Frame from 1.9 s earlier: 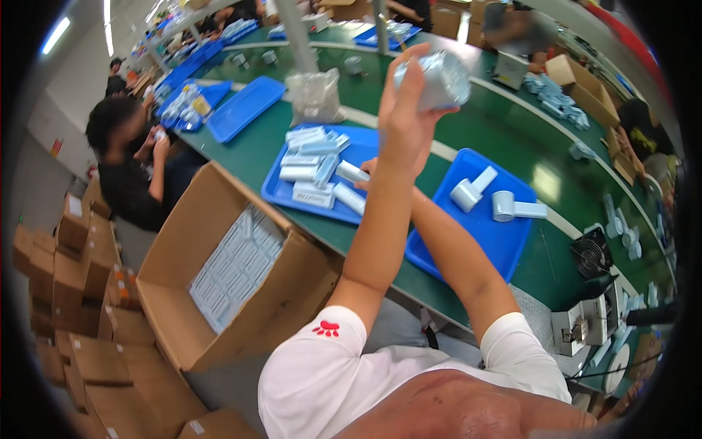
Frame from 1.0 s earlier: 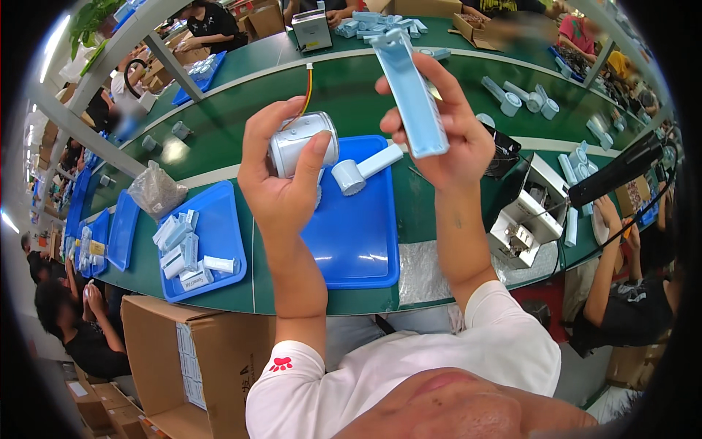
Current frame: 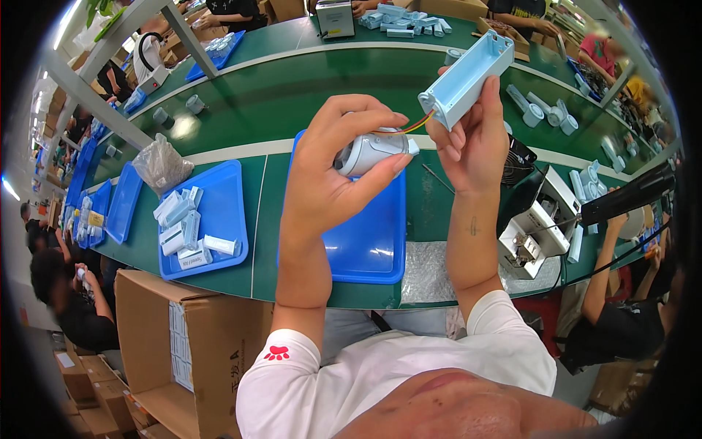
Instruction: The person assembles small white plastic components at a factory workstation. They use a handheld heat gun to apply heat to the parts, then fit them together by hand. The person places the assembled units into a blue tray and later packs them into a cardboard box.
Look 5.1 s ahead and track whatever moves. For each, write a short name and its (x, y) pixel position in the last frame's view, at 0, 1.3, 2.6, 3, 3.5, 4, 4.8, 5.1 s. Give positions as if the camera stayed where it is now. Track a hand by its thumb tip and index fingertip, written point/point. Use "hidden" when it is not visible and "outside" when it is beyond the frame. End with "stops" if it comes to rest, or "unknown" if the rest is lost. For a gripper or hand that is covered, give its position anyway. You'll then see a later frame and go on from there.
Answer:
light blue cylindrical fan head: (373, 154) (354, 129) (346, 128) (360, 135) (365, 140) stops
light blue fan handle shell: (466, 80) (432, 117) (372, 100) (365, 112) (377, 119) (364, 107) stops
light blue cylindrical fan head: hidden hidden hidden (208, 99) (208, 99) (222, 100) (340, 146) (118, 224)
left hand: (389, 158)/(389, 118) (400, 160)/(366, 72) (368, 129)/(342, 79) (281, 124)/(275, 115) (236, 108)/(225, 102) (218, 92)/(217, 94) (377, 175)/(368, 87) (164, 220)/(101, 182)
right hand: (494, 77)/(434, 69) (401, 142)/(409, 111) (367, 111)/(368, 94) (362, 123)/(373, 115) (381, 130)/(385, 123) (382, 125)/(392, 87) (341, 183)/(362, 65) (299, 171)/(289, 139)

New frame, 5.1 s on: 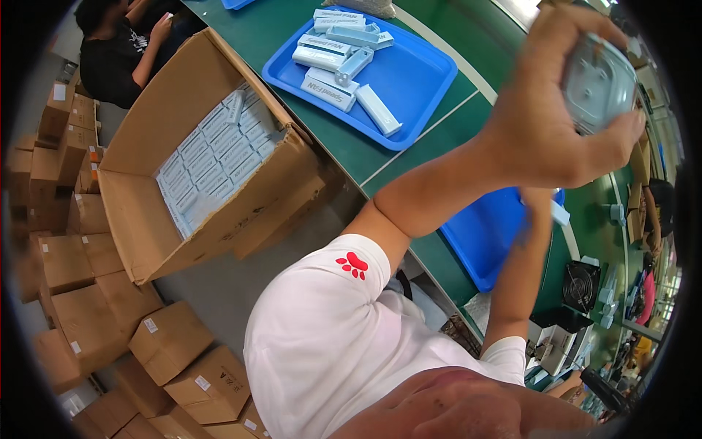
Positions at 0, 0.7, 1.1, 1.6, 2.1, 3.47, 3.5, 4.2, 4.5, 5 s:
light blue cylindrical fan head: (599, 83) (603, 123) (626, 190) (628, 203) (621, 218) (625, 238) (626, 238) (627, 241) (628, 236) (599, 222)
light blue fan handle shell: (378, 110) (562, 131) (638, 321) (634, 316) (634, 277) (624, 276) (624, 277) (623, 277) (626, 261) (612, 216)
assembled light blue handheld fan: (513, 169) (513, 169) (513, 169) (513, 169) hidden hidden hidden hidden hidden (535, 169)
left hand: (607, 167)/(641, 66) (610, 124)/(611, 49) (619, 199)/(640, 175) (614, 211)/(635, 211) (603, 233)/(633, 209) (606, 244)/(639, 220) (606, 243)/(639, 220) (604, 245)/(640, 223) (602, 227)/(646, 214) (516, 186)/(542, 143)
right hand: (509, 148)/(526, 120) (536, 135)/(547, 113) (623, 303)/(649, 298) (623, 288)/(645, 294) (619, 258)/(643, 257) (611, 254)/(638, 262) (611, 254)/(638, 263) (613, 254)/(639, 268) (617, 245)/(642, 248) (600, 213)/(618, 203)

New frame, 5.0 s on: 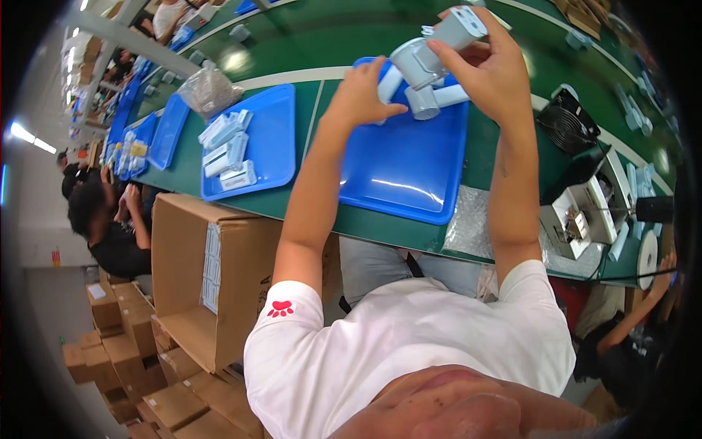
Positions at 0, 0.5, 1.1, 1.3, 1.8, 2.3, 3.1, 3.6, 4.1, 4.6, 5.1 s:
light blue fan handle shell: (437, 30) (437, 30) (437, 30) (437, 30) (437, 30) (437, 30) (441, 42) stops
light blue cylindrical fan head: (417, 63) (404, 86) (400, 79) (400, 78) (404, 83) (399, 86) (404, 72) stops
light blue fan handle shell: (455, 33) (422, 54) (415, 51) (419, 52) (418, 56) (408, 55) (410, 42) stops
assembled light blue handheld fan: (387, 87) (366, 60) (371, 70) (371, 66) (376, 68) (377, 63) stops
assembled light blue handheld fan: (432, 100) (432, 100) (432, 100) (432, 100) (432, 100) (432, 100) (432, 100) (444, 116) (430, 126) (391, 93) (372, 80)
left hand: (400, 111)/(384, 60) (381, 83)/(359, 55) (377, 83)/(366, 54) (382, 79)/(366, 52) (378, 51)/(370, 41) (374, 58)/(363, 46) (425, 96)/(420, 66) (435, 136)/(432, 100) (405, 142)/(410, 106) (376, 117)/(362, 86) (389, 115)/(352, 76)
right hand: (433, 49)/(445, 16) (400, 66)/(422, 43) (401, 56)/(423, 30) (406, 57)/(423, 31) (411, 54)/(424, 34) (415, 54)/(415, 31) (437, 54)/(458, 25) (426, 66)/(442, 39) (427, 61)/(437, 39) (429, 47)/(449, 23) (404, 65)/(405, 47)

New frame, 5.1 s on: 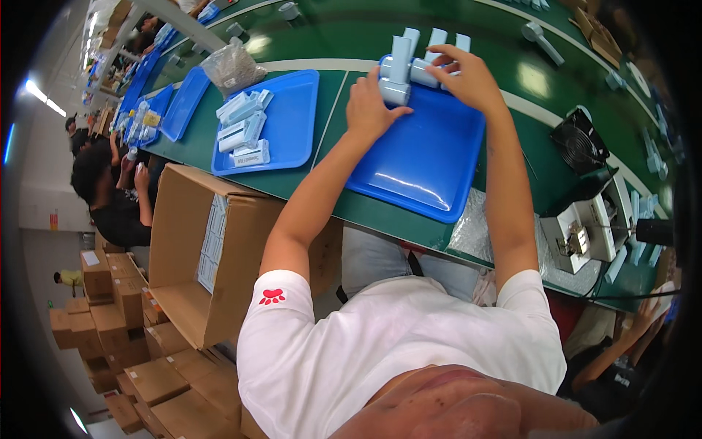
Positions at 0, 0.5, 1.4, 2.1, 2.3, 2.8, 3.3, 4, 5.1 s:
light blue fan handle shell: hidden hidden (366, 99) (279, 133) (285, 133) stops
large open cardboard box: (213, 252) (213, 252) (213, 252) (214, 267) (212, 269) (210, 267) (206, 253) (219, 246) (206, 254)
handful of light blue handle shells: hidden hidden hidden hidden hidden hidden (232, 196) (249, 106) (278, 117)
light blue fan handle shell: hidden hidden hidden (200, 221) (200, 221) (200, 221) hidden hidden (225, 196)
left hand: (409, 112)/(377, 69) (279, 113)/(256, 101) (360, 120)/(331, 94) (253, 274)/(263, 268) (254, 276)/(263, 271) (273, 210)/(262, 200) (254, 197)/(238, 198) (246, 121)/(249, 103) (233, 201)/(224, 199)
right hand: (429, 65)/(432, 49) (498, 66)/(496, 63) (365, 119)/(348, 93) (257, 154)/(246, 144) (248, 261)/(246, 253) (257, 266)/(259, 264) (251, 274)/(255, 269) (246, 273)/(252, 268) (264, 272)/(262, 269)

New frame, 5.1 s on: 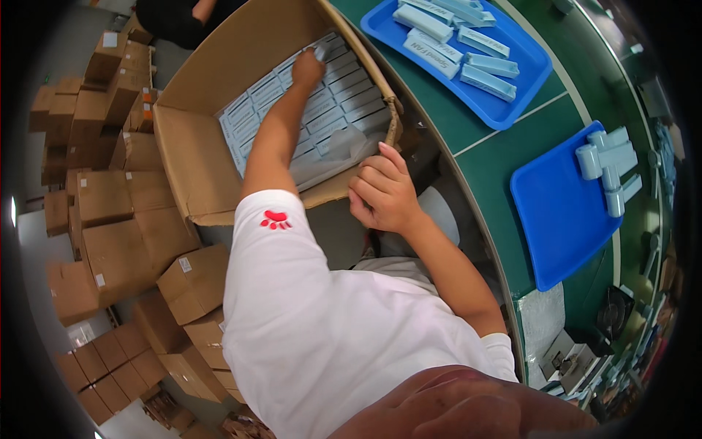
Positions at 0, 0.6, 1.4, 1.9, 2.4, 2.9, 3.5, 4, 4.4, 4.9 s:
large open cardboard box: (276, 110) (302, 122) (275, 140) (273, 131) (270, 120) (315, 131) (327, 137) (320, 135) (288, 133) (274, 116)
light blue fan handle shell: (319, 52) (477, 81) (495, 62) (495, 62) (495, 62) (495, 62) hidden hidden hidden hidden
handful of light blue handle shells: hidden hidden hidden (371, 104) (354, 88) (323, 76) (479, 70) (484, 83) stops
left hand: (323, 63)/(313, 53) (464, 79)/(472, 71) (340, 78)/(342, 61) (368, 133)/(363, 90) (362, 123)/(362, 76) (327, 103)/(310, 44) (448, 74)/(514, 49) (454, 75)/(515, 47) (290, 7)/outside (342, 88)/(330, 47)
right hand: (353, 191)/(356, 189) (346, 190)/(355, 188) (365, 206)/(364, 200) (362, 199)/(360, 192) (352, 192)/(351, 187) (344, 192)/(352, 190) (342, 194)/(350, 188) (346, 195)/(353, 191) (356, 196)/(356, 191) (357, 199)/(354, 190)

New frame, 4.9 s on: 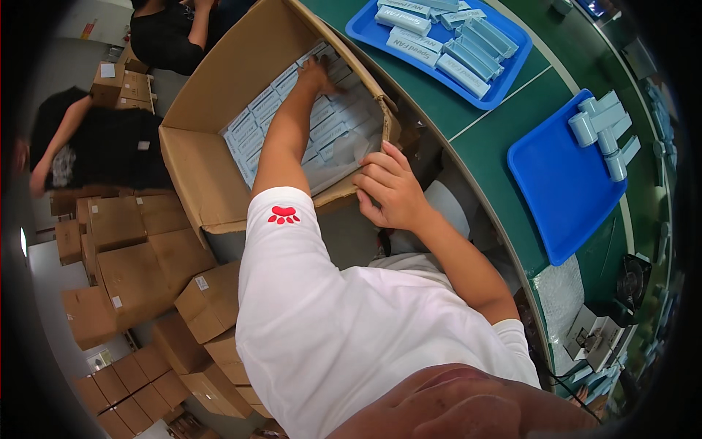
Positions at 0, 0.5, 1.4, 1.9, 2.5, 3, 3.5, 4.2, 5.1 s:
large open cardboard box: (276, 121) (294, 107) (311, 121) (319, 126) (319, 126) (287, 129) (285, 140) (300, 127) (294, 153)
handful of light blue handle shells: (325, 66) (317, 67) (285, 59) (473, 62) (470, 61) (467, 68) stops
handful of light blue handle shells: hidden hidden hidden hidden hidden hidden (321, 58) outside hidden
left hand: (340, 94)/(324, 57) (340, 97)/(330, 57) (293, 80)/(268, 36) (440, 77)/(488, 29) (440, 74)/(493, 34) outside (331, 65)/(314, 48) (310, 9)/outside (308, 16)/(295, 14)
right hand: (362, 192)/(358, 184) (355, 188)/(361, 184) (348, 185)/(354, 182) (348, 187)/(354, 182) (349, 187)/(353, 182) (364, 193)/(359, 185) (394, 226)/(384, 218) (371, 208)/(365, 200) (377, 213)/(368, 201)

